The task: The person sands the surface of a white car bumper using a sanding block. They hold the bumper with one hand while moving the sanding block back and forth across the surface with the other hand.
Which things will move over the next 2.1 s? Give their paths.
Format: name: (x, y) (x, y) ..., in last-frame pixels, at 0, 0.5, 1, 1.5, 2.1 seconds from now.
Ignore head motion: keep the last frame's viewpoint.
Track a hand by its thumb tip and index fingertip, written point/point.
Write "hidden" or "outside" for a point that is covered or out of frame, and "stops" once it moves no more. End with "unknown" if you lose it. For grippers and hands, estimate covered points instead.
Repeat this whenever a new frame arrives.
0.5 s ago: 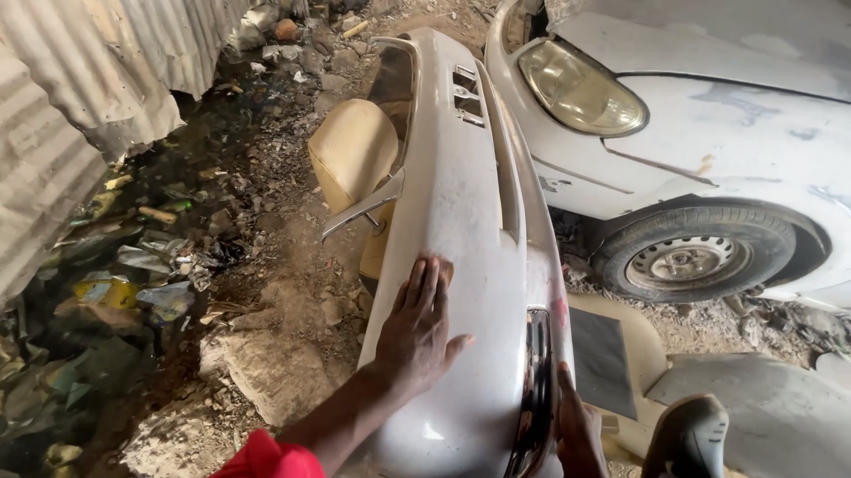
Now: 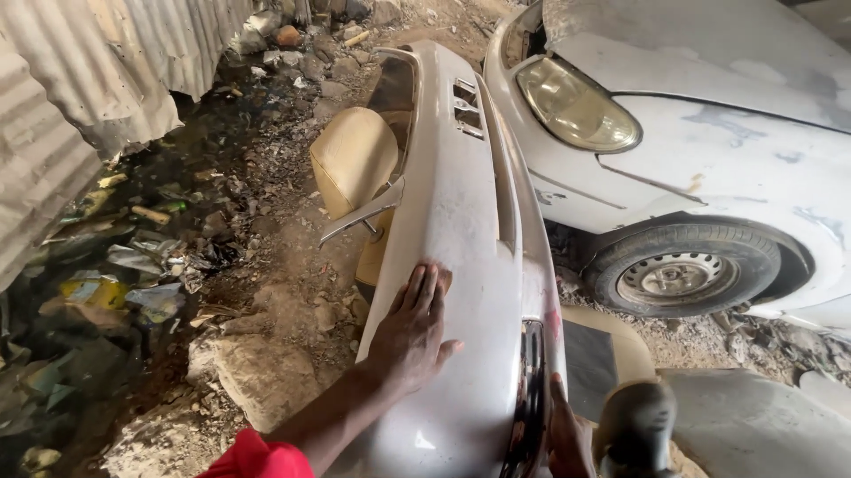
left hand: (460, 357)/(434, 283) (458, 362)/(431, 288) (463, 350)/(441, 279) (461, 343)/(437, 276) (458, 371)/(432, 302)

